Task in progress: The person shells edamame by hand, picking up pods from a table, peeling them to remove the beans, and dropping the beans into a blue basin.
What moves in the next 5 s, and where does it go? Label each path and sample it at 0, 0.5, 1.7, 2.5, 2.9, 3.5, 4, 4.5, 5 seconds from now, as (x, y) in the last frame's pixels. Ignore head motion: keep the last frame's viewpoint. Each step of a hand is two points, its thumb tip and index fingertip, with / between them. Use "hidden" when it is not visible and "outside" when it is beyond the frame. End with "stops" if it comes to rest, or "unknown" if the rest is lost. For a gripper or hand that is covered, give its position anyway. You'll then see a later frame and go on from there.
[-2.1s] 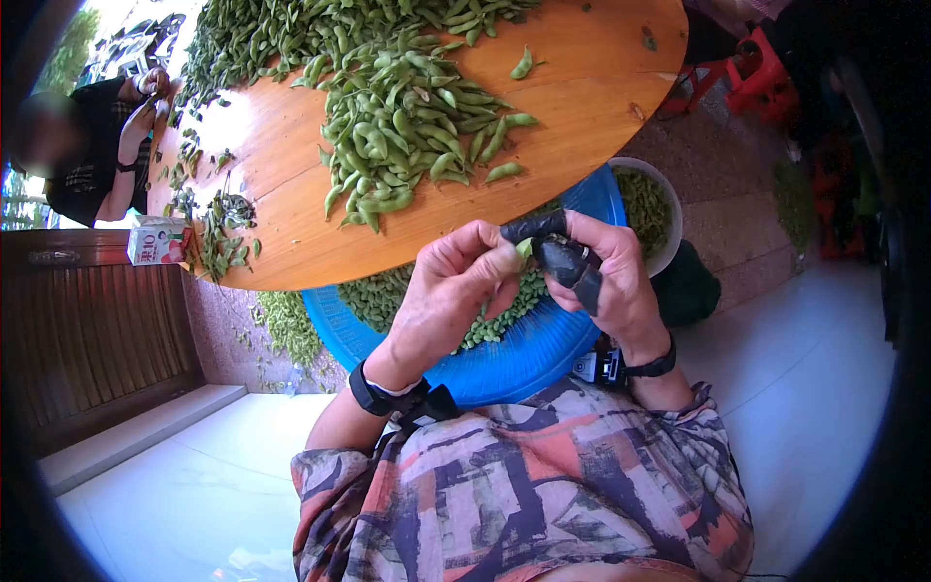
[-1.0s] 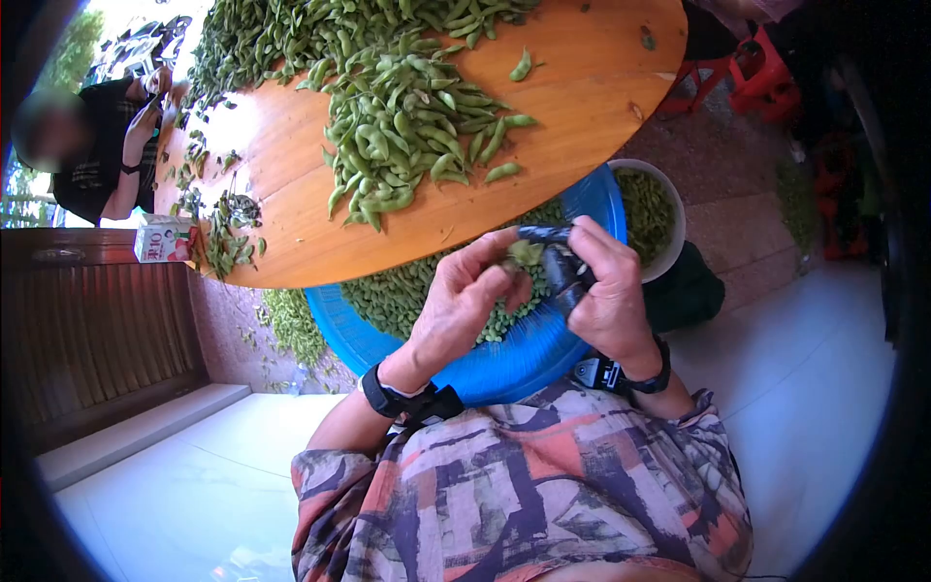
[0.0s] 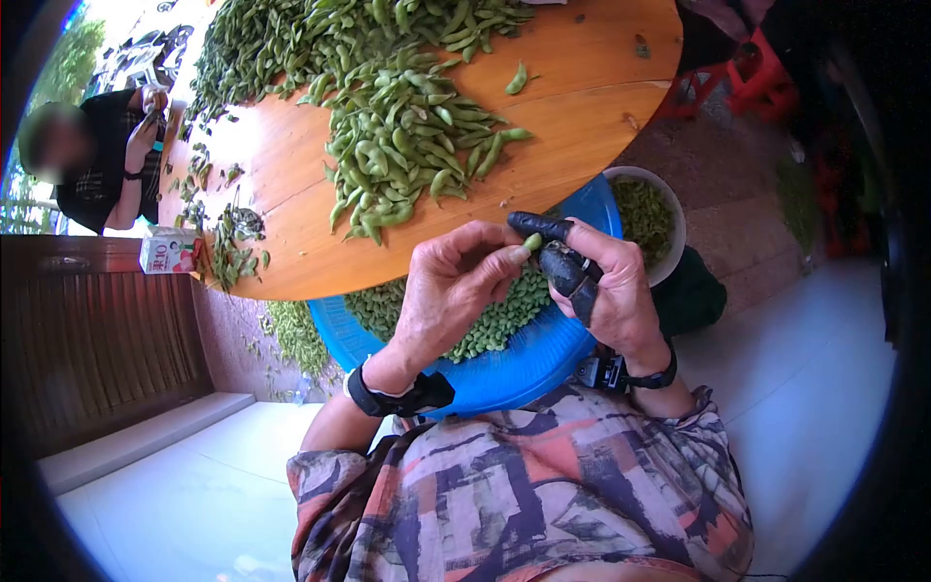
green edamame pod: (531, 244) (513, 280) (490, 277) (640, 208) hidden hidden hidden hidden hidden
green edamame pod: (489, 156) (489, 156) (489, 156) (489, 156) (498, 151) (506, 241) (490, 275) (496, 271) (489, 265)
left hand: (523, 254)/(525, 255) (492, 270)/(509, 269) (487, 281)/(505, 257) (523, 307)/(531, 294) (486, 166)/(483, 151) (500, 254)/(495, 257) (504, 280)/(498, 246) (486, 281)/(504, 252) (486, 269)/(505, 239)
right hand: (554, 268)/(531, 232) (558, 261)/(529, 278) (530, 306)/(526, 283) (669, 232)/(665, 215) (657, 225)/(653, 196) (530, 256)/(518, 256) (508, 291)/(507, 277) (535, 292)/(524, 274) (525, 311)/(510, 281)

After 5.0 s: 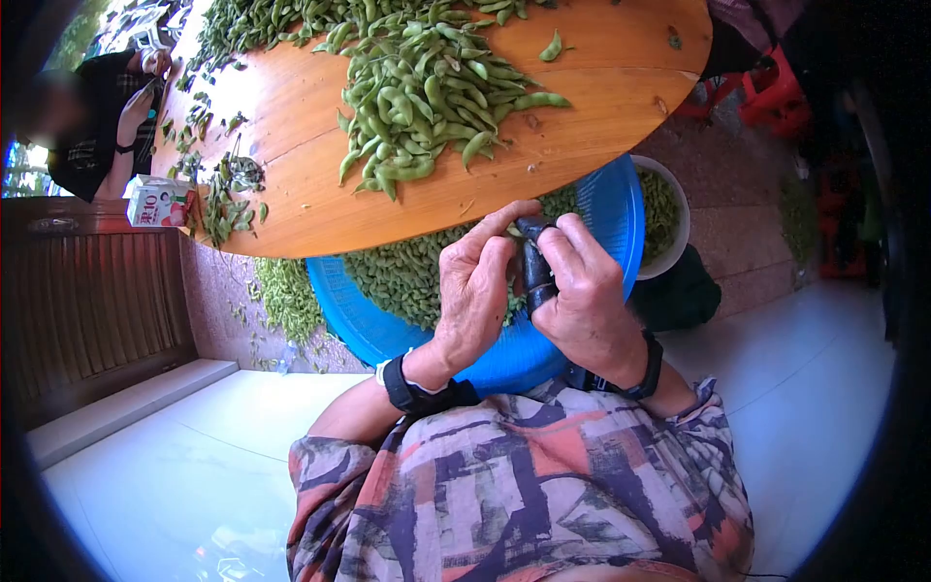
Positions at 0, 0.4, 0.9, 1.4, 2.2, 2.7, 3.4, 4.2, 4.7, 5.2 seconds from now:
green edamame pod: (515, 231) (519, 229) (535, 233) (693, 178) hidden hidden hidden hidden hidden hidden
green edamame pod: hidden hidden hidden hidden (542, 216) (552, 172) (544, 149) (545, 230) hidden hidden
left hand: (511, 235)/(532, 207) (522, 224)/(541, 211) (525, 234)/(540, 257) (476, 163)/(479, 143) (538, 226)/(531, 229) (538, 172)/(529, 185) (532, 139)/(555, 159) (543, 221)/(563, 190) (535, 235)/(539, 221) (571, 263)/(571, 244)
right hand: (547, 285)/(538, 250) (552, 263)/(543, 231) (569, 252)/(565, 235) (709, 213)/(707, 187) (564, 243)/(552, 217) (581, 192)/(559, 192) (587, 184)/(572, 159) (578, 239)/(566, 208) (727, 217)/(729, 187) (671, 241)/(657, 214)

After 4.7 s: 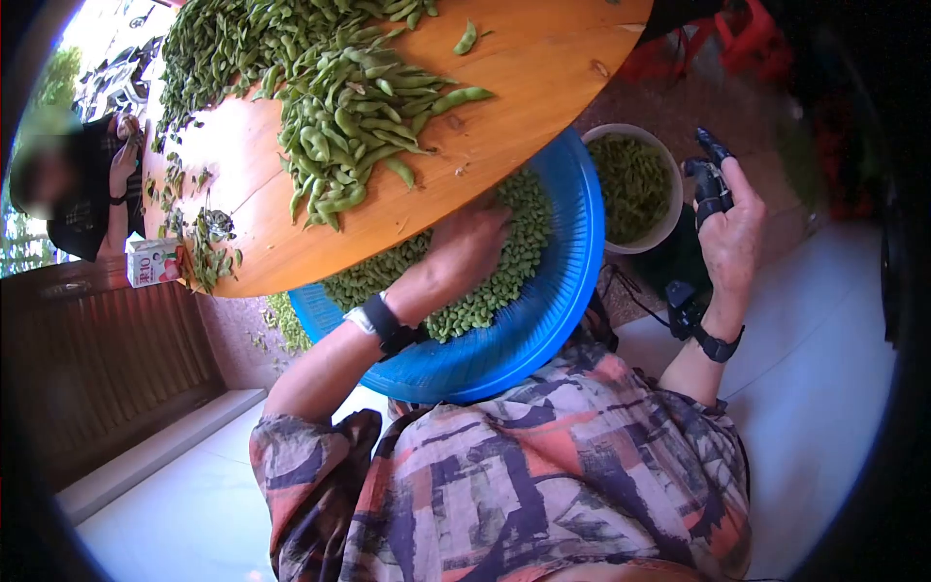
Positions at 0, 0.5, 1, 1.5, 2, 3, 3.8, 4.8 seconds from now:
green edamame pod: hidden (546, 246) (482, 235) (449, 258) (460, 237) (449, 217) hidden hidden
long green edamame pod: (463, 97) (463, 97) (463, 97) (463, 97) (463, 97) (463, 97) (470, 93) (465, 119)
left hand: (501, 232)/(503, 217) (534, 259)/(531, 238) (480, 253)/(475, 249) (430, 273)/(434, 271) (474, 255)/(456, 233) (458, 240)/(464, 216) (460, 129)/(471, 107) (436, 137)/(420, 121)
right hand: (707, 177)/(705, 142) (638, 218)/(618, 190) (511, 267)/(493, 236) (478, 259)/(474, 265) (501, 259)/(490, 242) (497, 250)/(478, 216) (718, 174)/(708, 143) (506, 107)/(465, 119)

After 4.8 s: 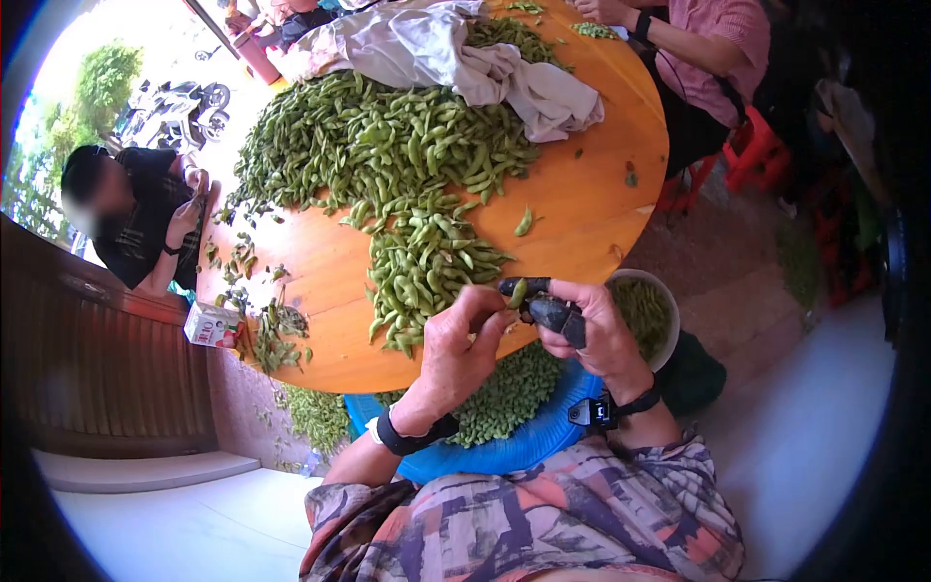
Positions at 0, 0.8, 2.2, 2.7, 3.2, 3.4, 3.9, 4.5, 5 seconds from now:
long green edamame pod: (518, 295) (513, 336) (497, 335) (497, 346) (504, 351) (507, 350) (502, 359) (524, 348) (513, 356)
left hand: (503, 311)/(496, 300) (488, 336)/(483, 334) (485, 341)/(509, 314) (500, 348)/(516, 323) (498, 356)/(518, 348) (507, 359)/(518, 357) (510, 362)/(518, 373) (507, 358)/(520, 352) (501, 357)/(503, 356)
right hand: (550, 303)/(525, 306) (545, 318)/(517, 329) (530, 378)/(523, 346) (530, 379)/(527, 350) (540, 360)/(522, 360) (538, 373)/(527, 355) (534, 373)/(524, 349) (549, 354)/(527, 333) (531, 366)/(518, 337)

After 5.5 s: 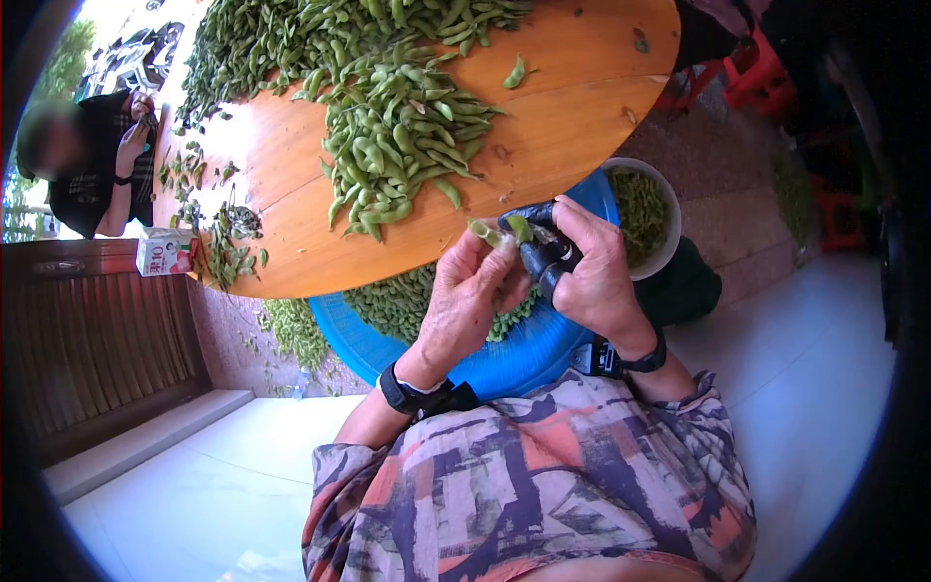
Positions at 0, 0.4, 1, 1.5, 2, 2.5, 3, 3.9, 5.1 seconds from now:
long green edamame pod: (503, 234) (673, 196) hidden hidden hidden hidden hidden hidden hidden
green edamame pod: (448, 191) (449, 192) (502, 223) (504, 242) (504, 237) (497, 244) (529, 255) hidden hidden
left hand: (509, 252)/(520, 249) (437, 217)/(457, 199) (492, 227)/(501, 224) (487, 244)/(493, 256) (505, 248)/(499, 270) (498, 247)/(514, 246) (506, 287)/(530, 263) (532, 158)/(536, 151) (570, 284)/(570, 278)
right hand: (538, 247)/(545, 236) (705, 208)/(704, 178) (548, 252)/(509, 205) (540, 244)/(519, 252) (542, 262)/(524, 238) (541, 277)/(530, 256) (573, 261)/(569, 250) (620, 209)/(598, 193) (621, 254)/(600, 233)

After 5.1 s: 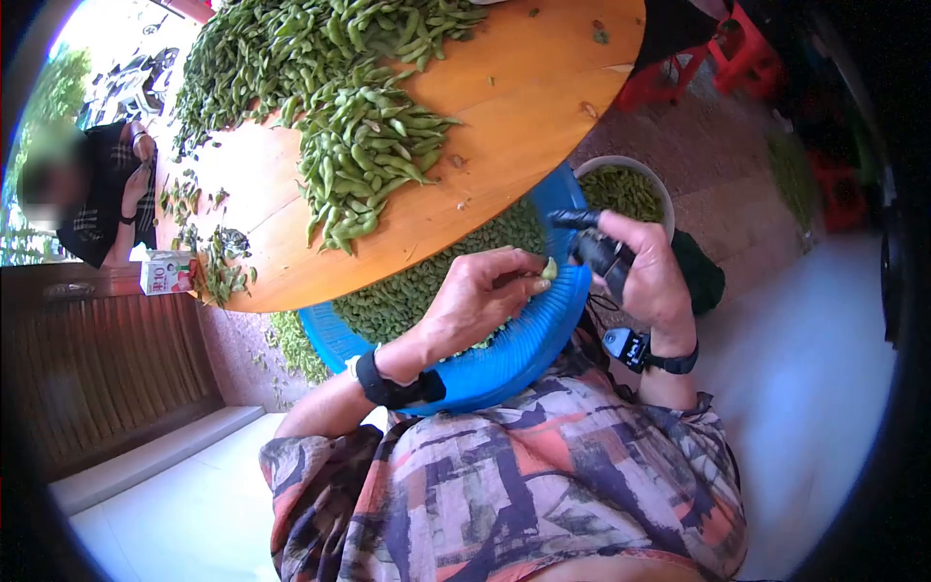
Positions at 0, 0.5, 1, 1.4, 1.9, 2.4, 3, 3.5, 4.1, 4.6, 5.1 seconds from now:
green edamame pod: (548, 271) (463, 261) (434, 255) (449, 267) (449, 262) (455, 262) (461, 262) (454, 278) (453, 273) (451, 277) (446, 283)
left hand: (541, 285)/(541, 278) (460, 272)/(463, 278) (421, 263)/(429, 269) (427, 266)/(443, 280) (453, 272)/(453, 267) (454, 281)/(449, 251) (440, 286)/(462, 281) (434, 280)/(462, 281) (454, 283)/(463, 288) (435, 282)/(459, 276) (441, 282)/(453, 272)
right hand: (590, 250)/(566, 229) (485, 274)/(475, 252) (450, 263)/(440, 262) (474, 248)/(456, 270) (474, 285)/(464, 271) (489, 282)/(475, 265) (483, 285)/(482, 275) (486, 287)/(482, 279) (486, 299)/(481, 284) (487, 291)/(475, 274) (485, 296)/(463, 274)

